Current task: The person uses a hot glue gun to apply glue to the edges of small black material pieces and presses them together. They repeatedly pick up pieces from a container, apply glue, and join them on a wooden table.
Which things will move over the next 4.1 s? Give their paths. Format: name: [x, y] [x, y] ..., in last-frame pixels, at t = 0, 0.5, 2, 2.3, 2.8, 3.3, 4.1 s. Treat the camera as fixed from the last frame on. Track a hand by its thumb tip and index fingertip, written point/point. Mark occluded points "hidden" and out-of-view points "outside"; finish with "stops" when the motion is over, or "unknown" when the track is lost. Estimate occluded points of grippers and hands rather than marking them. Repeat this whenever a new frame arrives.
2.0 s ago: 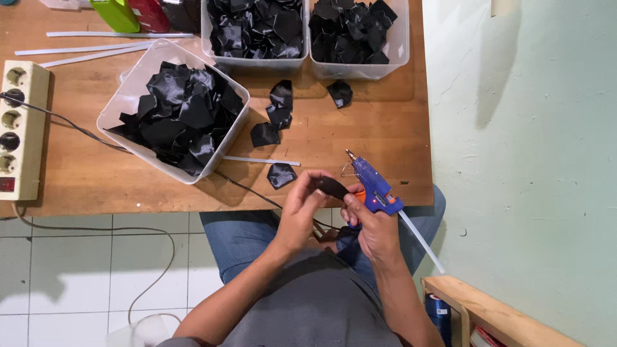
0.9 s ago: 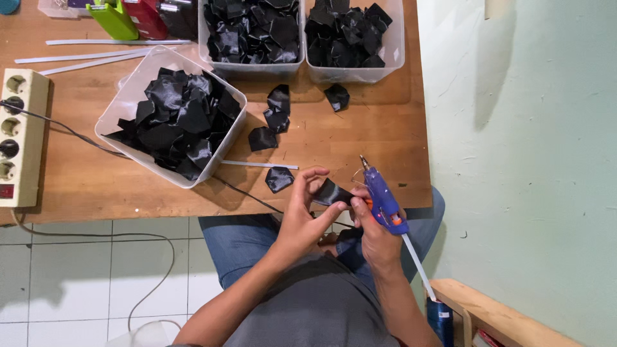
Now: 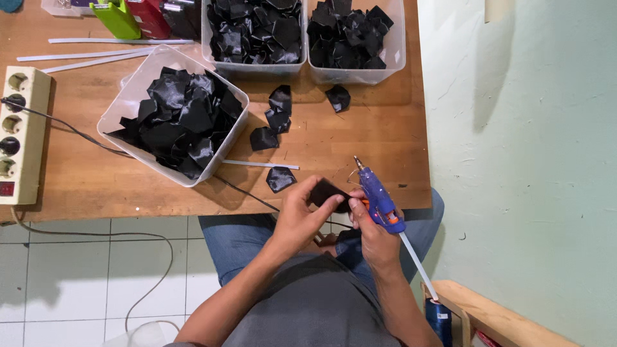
blue hot glue gun: [378, 196] [384, 201] [379, 205] [368, 205] [364, 201] [358, 201] [375, 194]
black satin fabric piece: [329, 195] [317, 184] [321, 190] [320, 191] [316, 189] [314, 192] [321, 189]
left hand: [340, 198]/[337, 191] [320, 176]/[323, 169] [322, 182]/[327, 174] [330, 185]/[331, 182] [326, 183]/[333, 177] [325, 184]/[329, 180] [332, 187]/[335, 178]
right hand: [350, 199]/[351, 194] [383, 207]/[363, 201] [377, 209]/[361, 213] [366, 208]/[349, 211] [359, 203]/[346, 210] [351, 205]/[343, 211] [360, 201]/[351, 198]

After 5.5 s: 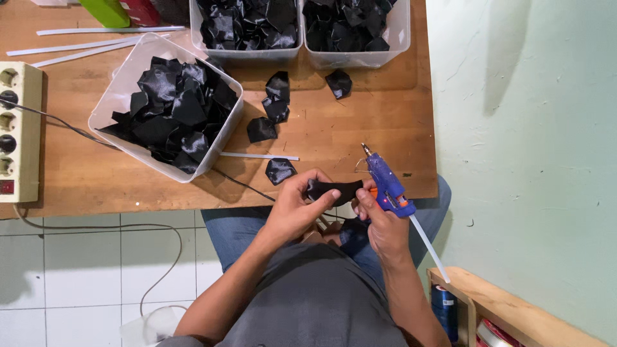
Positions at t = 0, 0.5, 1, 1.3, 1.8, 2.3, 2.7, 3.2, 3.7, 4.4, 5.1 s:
blue hot glue gun: [387, 182] [389, 178] [400, 171] [403, 171] [405, 176] [403, 167] [396, 174] [402, 189] [382, 197] [393, 182] [387, 196]
black satin fabric piece: [335, 191] [342, 185] [353, 177] [350, 174] [352, 175] [354, 184] [345, 188] [325, 172] [327, 174] [340, 190] [343, 201]
left hand: [337, 196]/[333, 194] [342, 191]/[340, 190] [347, 180]/[345, 180] [338, 173]/[342, 176] [325, 170]/[339, 168] [332, 184]/[349, 184] [351, 193]/[341, 170] [318, 167]/[325, 154] [319, 169]/[325, 160] [345, 191]/[344, 186] [341, 185]/[346, 199]
right hand: [358, 189]/[363, 187] [365, 182]/[368, 181] [377, 177]/[379, 174] [376, 176]/[379, 171] [372, 180]/[377, 173] [378, 175]/[373, 162] [360, 183]/[368, 168] [401, 196]/[378, 187] [372, 198]/[370, 203] [362, 191]/[368, 186] [360, 194]/[360, 189]

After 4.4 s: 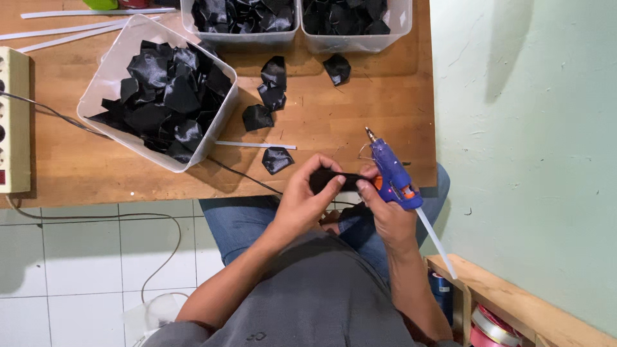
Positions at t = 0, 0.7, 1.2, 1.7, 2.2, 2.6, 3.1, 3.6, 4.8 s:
blue hot glue gun: [391, 172] [384, 186] [383, 193] [387, 186] [385, 178] [390, 174] [390, 181] [377, 188] [380, 181]
black satin fabric piece: [336, 180] [340, 191] [335, 198] [337, 187] [338, 192] [345, 202] [333, 185] [327, 185] [326, 185]
left hand: [342, 182]/[341, 176] [338, 176]/[343, 189] [337, 179]/[344, 186] [351, 188]/[349, 187] [341, 184]/[348, 176] [344, 184]/[350, 177] [325, 168]/[330, 164] [322, 164]/[331, 156] [318, 163]/[327, 155]
right hand: [359, 181]/[366, 176] [357, 184]/[357, 179] [360, 187]/[354, 185] [360, 193]/[360, 177] [361, 182]/[362, 181] [362, 178]/[365, 176] [378, 184]/[361, 176] [368, 190]/[355, 189] [372, 182]/[360, 186]

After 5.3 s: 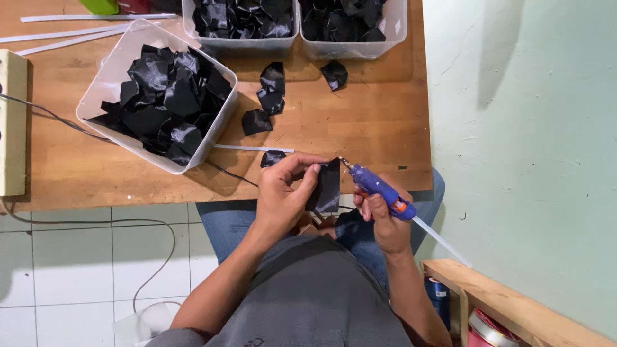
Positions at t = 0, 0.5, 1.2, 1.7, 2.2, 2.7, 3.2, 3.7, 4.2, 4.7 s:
blue hot glue gun: [380, 190] [374, 190] [379, 195] [374, 196] [380, 195] [390, 191] [392, 189] [371, 211] [371, 201] [381, 194]
black satin fabric piece: [325, 187] [323, 189] [328, 206] [324, 207] [325, 208] [321, 200] [322, 198] [319, 197] [318, 197] [333, 221]
left hand: [317, 166]/[328, 158] [318, 170]/[327, 162] [323, 185]/[332, 178] [321, 187]/[328, 179] [323, 188]/[330, 180] [313, 184]/[322, 175] [313, 180]/[322, 171] [312, 178]/[321, 170] [309, 177]/[321, 172] [339, 196]/[347, 190]
right hand: [370, 190]/[357, 193] [365, 191]/[356, 199] [360, 198]/[355, 200] [352, 199]/[352, 206] [355, 200]/[356, 204] [351, 198]/[358, 195] [364, 191]/[360, 187] [362, 216]/[362, 214] [362, 205]/[365, 207] [343, 197]/[350, 186]

